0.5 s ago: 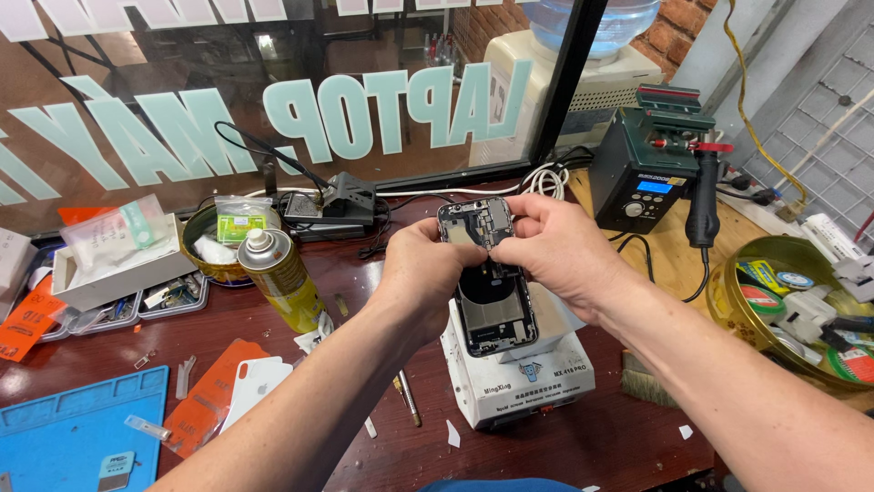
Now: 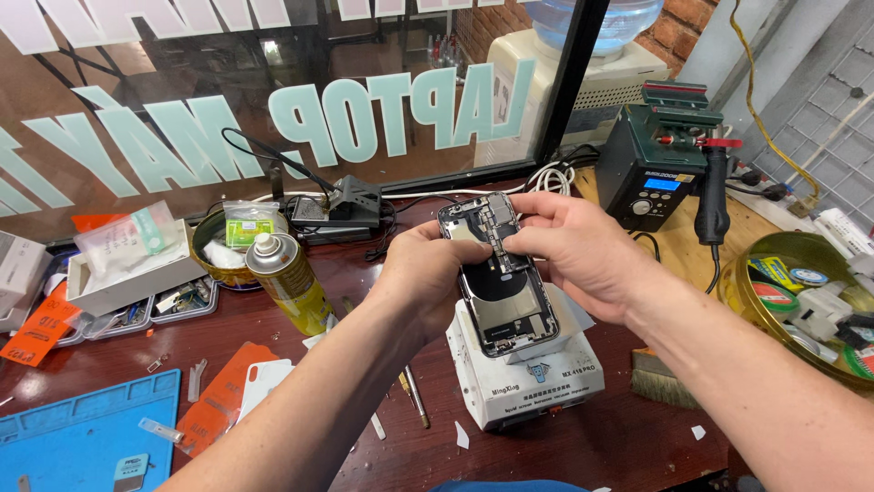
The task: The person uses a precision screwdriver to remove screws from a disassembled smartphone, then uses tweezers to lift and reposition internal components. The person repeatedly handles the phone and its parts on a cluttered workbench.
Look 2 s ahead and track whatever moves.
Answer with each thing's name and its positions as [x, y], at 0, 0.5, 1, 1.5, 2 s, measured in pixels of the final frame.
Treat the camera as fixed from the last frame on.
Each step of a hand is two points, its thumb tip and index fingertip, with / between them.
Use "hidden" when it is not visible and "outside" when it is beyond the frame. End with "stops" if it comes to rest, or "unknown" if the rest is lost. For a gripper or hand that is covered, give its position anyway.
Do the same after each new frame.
right hand: [509, 243]/[487, 213] [512, 244]/[492, 225] [515, 243]/[493, 236] [516, 241]/[493, 239] [524, 242]/[509, 245]

